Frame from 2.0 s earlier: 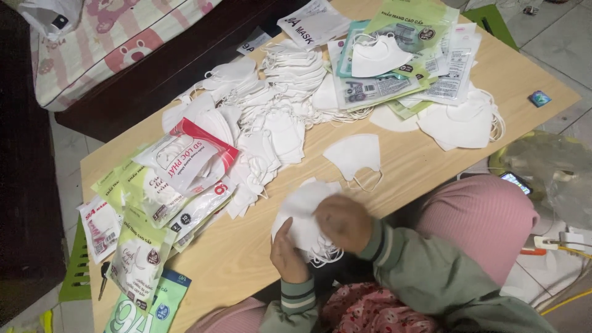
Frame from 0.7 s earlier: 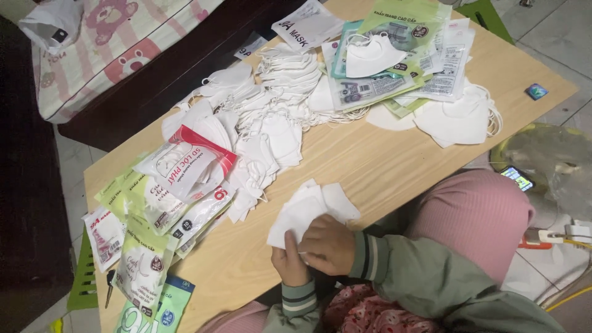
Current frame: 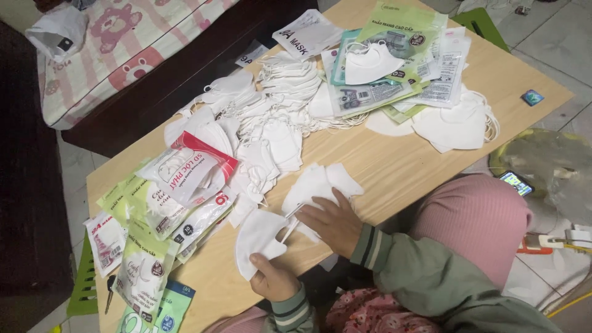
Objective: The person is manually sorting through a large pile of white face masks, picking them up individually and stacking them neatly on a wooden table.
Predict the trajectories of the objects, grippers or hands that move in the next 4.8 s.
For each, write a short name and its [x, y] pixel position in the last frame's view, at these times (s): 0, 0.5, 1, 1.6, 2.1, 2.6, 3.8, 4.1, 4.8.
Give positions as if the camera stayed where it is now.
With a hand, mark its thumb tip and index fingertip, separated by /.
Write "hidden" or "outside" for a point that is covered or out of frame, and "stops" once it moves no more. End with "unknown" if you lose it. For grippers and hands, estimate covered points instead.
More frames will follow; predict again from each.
white face mask: [258, 240] [256, 239] [299, 231] [307, 233] [308, 234] hidden hidden hidden hidden
stack of white face masks: [316, 191] [321, 187] [340, 166] stops
white face mask: hidden hidden hidden [332, 164] [331, 165] [299, 229] [306, 227] [308, 227] hidden
white face mask: hidden hidden hidden hidden hidden hidden [332, 166] [334, 167] [300, 226]
left hand: [252, 255]/[263, 248] [249, 259]/[244, 250] [287, 240]/[263, 232] [291, 239]/[290, 229] [292, 239]/[291, 229] [288, 237]/[292, 228] [283, 238]/[292, 235] [290, 238]/[279, 226] [288, 236]/[289, 227]
right hand: [322, 228]/[299, 216] [322, 222]/[311, 207] [335, 188]/[338, 171] [341, 177]/[345, 160] [339, 177]/[338, 178] [310, 232]/[311, 238] [342, 186]/[344, 164] [347, 183]/[342, 177] [311, 236]/[307, 234]

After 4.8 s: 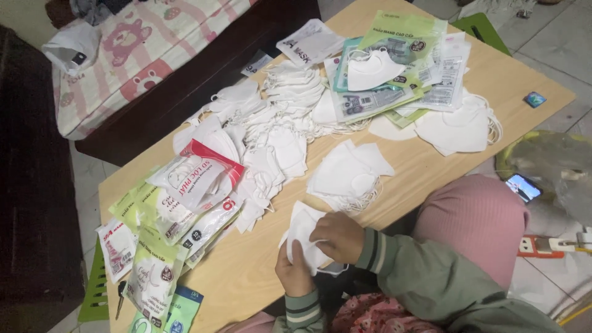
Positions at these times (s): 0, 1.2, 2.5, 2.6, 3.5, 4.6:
left hand: [294, 241]/[295, 233] [280, 250]/[291, 236] [281, 251]/[292, 238] [289, 245]/[293, 237] [295, 246]/[284, 236] [285, 246]/[284, 234]
right hand: [316, 241]/[312, 240] [319, 232]/[316, 232] [314, 241]/[313, 243] [310, 252]/[312, 253] [345, 192]/[339, 185] [322, 220]/[321, 198]

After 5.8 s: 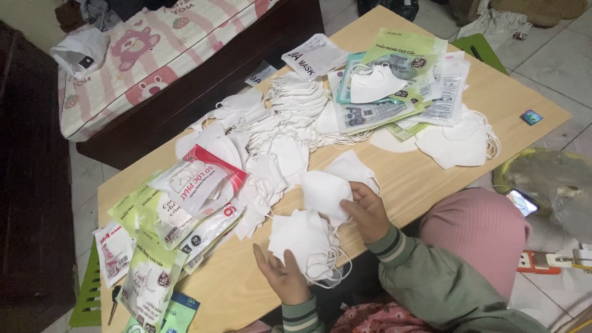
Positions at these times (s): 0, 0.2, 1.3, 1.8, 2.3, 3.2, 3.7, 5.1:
white face mask: [326, 194] [312, 219] [307, 238] [307, 237] hidden hidden hidden hidden
white face mask: hidden hidden [336, 184] [335, 185] [317, 201] [305, 237] hidden hidden
left hand: [286, 253]/[255, 248] [284, 253]/[287, 241] [292, 252]/[292, 243] [292, 252]/[292, 242] [285, 253]/[293, 242] [281, 254]/[280, 247] [274, 262]/[277, 250] [298, 252]/[295, 242]
right hand: [342, 201]/[341, 185] [328, 219]/[325, 194] [349, 194]/[345, 193] [336, 205]/[337, 192] [329, 210]/[326, 209] [340, 199]/[339, 198] [309, 262]/[302, 259] [341, 206]/[341, 204]

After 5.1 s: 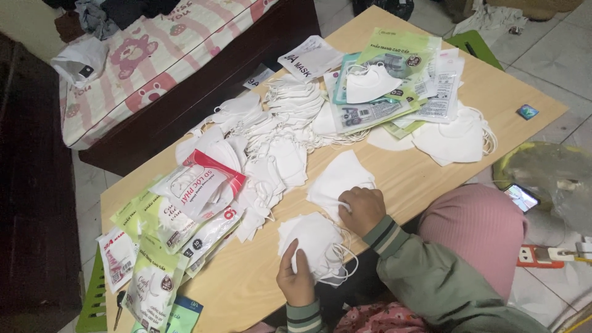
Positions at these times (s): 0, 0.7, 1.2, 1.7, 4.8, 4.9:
left hand: [299, 253]/[296, 243] [292, 255]/[295, 243] [292, 253]/[290, 242] [294, 255]/[266, 248] unknown
right hand: [341, 205]/[341, 203] [339, 202]/[339, 202] [319, 229]/[318, 227] [341, 202]/[341, 200] [339, 190]/[339, 195] [338, 185]/[336, 183]

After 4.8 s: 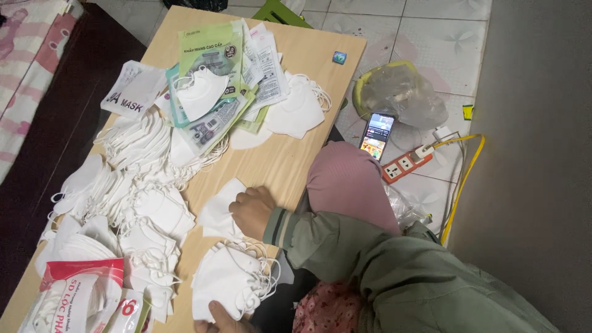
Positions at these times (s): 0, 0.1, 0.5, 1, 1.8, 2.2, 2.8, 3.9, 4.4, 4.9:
stack of white face masks: hidden [232, 280] [221, 288] [234, 283] [226, 286] [231, 284] [232, 282] [213, 296] [224, 263] [218, 190]
white face mask: [220, 211] [208, 213] [214, 283] [228, 282] hidden hidden hidden hidden hidden hidden
white face mask: hidden hidden [230, 211] [227, 212] [214, 286] [219, 286] [221, 286] [204, 302] stops
right hand: [236, 212]/[240, 216] [226, 214]/[224, 212] [229, 296]/[229, 290] [246, 214]/[245, 211] [231, 287]/[231, 286] [229, 267]/[217, 242] [221, 254]/[210, 230] [211, 295]/[194, 278] [232, 306]/[225, 297] [216, 218]/[210, 206]

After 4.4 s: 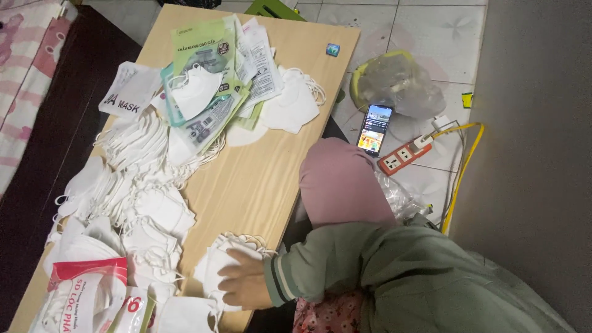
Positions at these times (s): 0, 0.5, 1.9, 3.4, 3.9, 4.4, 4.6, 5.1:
stack of white face masks: [228, 265] [218, 192] [212, 201] stops
white face mask: [208, 304] [208, 303] [217, 287] [218, 285] hidden hidden hidden hidden
white face mask: hidden hidden hidden [222, 198] [210, 283] [228, 271] [228, 272] hidden
white face mask: hidden hidden hidden hidden hidden [222, 193] [216, 197] [224, 276]
right hand: [237, 308]/[229, 299] [218, 221]/[211, 208] [229, 235]/[220, 223] [235, 224]/[226, 214] [224, 293]/[222, 290] [238, 211]/[234, 205] [231, 212]/[230, 211] [225, 294]/[222, 289]

